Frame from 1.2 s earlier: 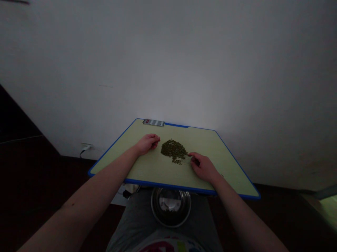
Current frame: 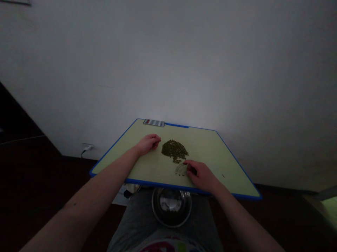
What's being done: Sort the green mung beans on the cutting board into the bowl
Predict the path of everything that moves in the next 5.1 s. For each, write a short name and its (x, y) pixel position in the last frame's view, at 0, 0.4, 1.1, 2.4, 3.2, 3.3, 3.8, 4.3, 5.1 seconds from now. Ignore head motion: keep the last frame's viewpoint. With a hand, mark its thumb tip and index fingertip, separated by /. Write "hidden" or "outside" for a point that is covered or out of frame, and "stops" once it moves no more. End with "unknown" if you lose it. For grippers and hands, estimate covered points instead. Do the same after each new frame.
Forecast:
clear plastic semicircular scraper: (181, 169) (183, 171) (188, 175) (190, 170) (183, 179) (184, 179) (187, 173) (181, 178) (183, 180)
right hand: (189, 171)/(183, 164) (192, 173)/(185, 167) (197, 178)/(191, 172) (198, 172)/(192, 166) (193, 183)/(185, 174) (193, 182)/(186, 174) (195, 176)/(189, 169) (190, 180)/(183, 173) (192, 182)/(185, 174)

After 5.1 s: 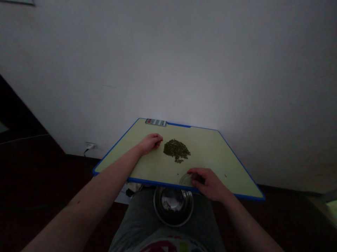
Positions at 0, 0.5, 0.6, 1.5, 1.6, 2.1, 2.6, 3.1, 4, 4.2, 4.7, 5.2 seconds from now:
clear plastic semicircular scraper: (186, 180) (180, 169) (180, 170) (182, 178) (182, 178) (187, 170) (189, 162) (184, 164) (181, 176) (180, 178) (181, 178) (182, 174)
right hand: (195, 182)/(188, 173) (188, 172)/(182, 165) (188, 173)/(181, 166) (190, 181)/(182, 173) (190, 181)/(183, 173) (195, 173)/(189, 166) (194, 165)/(190, 157) (190, 166)/(184, 158) (189, 178)/(182, 170) (189, 179)/(181, 171) (190, 181)/(182, 172) (191, 177)/(184, 170)

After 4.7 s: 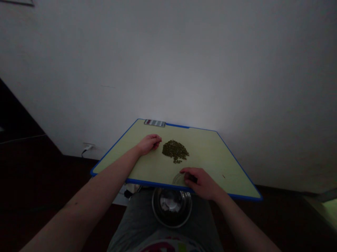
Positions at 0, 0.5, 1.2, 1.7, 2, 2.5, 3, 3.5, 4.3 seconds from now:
clear plastic semicircular scraper: (180, 179) (181, 175) (187, 162) (185, 163) (181, 166) (179, 170) (178, 173) (179, 177) (184, 168)
right hand: (189, 181)/(180, 173) (189, 178)/(182, 170) (193, 166)/(189, 158) (191, 166)/(186, 158) (189, 168)/(183, 160) (188, 172)/(181, 164) (188, 176)/(179, 167) (188, 179)/(180, 171) (192, 171)/(185, 164)

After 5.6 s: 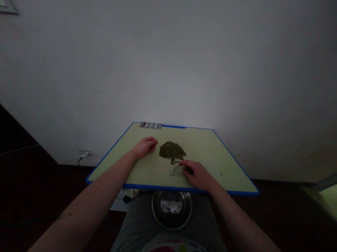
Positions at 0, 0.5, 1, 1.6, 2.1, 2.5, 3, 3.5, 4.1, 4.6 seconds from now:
clear plastic semicircular scraper: (178, 170) (178, 178) (179, 180) (175, 172) (174, 175) (170, 179) (171, 179) (176, 164) (170, 171) (171, 176)
right hand: (187, 172)/(179, 165) (187, 180)/(178, 172) (188, 182)/(179, 174) (184, 174)/(176, 164) (182, 176)/(174, 167) (178, 180)/(169, 172) (180, 181)/(171, 172) (182, 166)/(177, 158) (179, 174)/(171, 165) (180, 178)/(171, 170)

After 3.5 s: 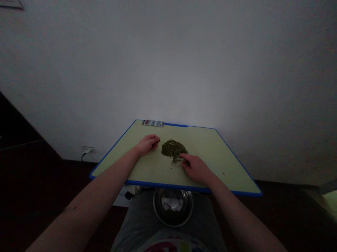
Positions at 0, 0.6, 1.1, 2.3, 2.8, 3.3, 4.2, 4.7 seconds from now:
clear plastic semicircular scraper: (178, 162) (173, 169) (173, 174) (186, 164) (183, 160) (179, 165) (178, 178) (179, 179)
right hand: (184, 164)/(179, 157) (181, 172)/(173, 163) (182, 176)/(173, 168) (193, 167)/(188, 159) (189, 163)/(184, 156) (186, 166)/(180, 158) (188, 180)/(179, 172) (190, 182)/(181, 173)

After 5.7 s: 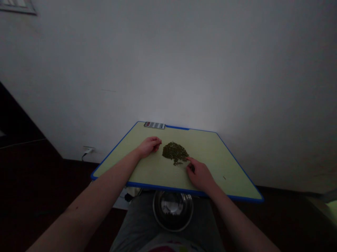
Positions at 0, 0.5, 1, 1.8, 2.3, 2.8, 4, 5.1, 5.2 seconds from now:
clear plastic semicircular scraper: (185, 164) (184, 165) (179, 165) (174, 175) (177, 182) (184, 177) (189, 162) (182, 173) (182, 174)
right hand: (189, 167)/(185, 158) (189, 170)/(185, 160) (184, 167)/(181, 158) (183, 178)/(174, 168) (187, 183)/(179, 174) (191, 179)/(185, 172) (195, 165)/(190, 157) (191, 176)/(184, 168) (191, 177)/(183, 169)

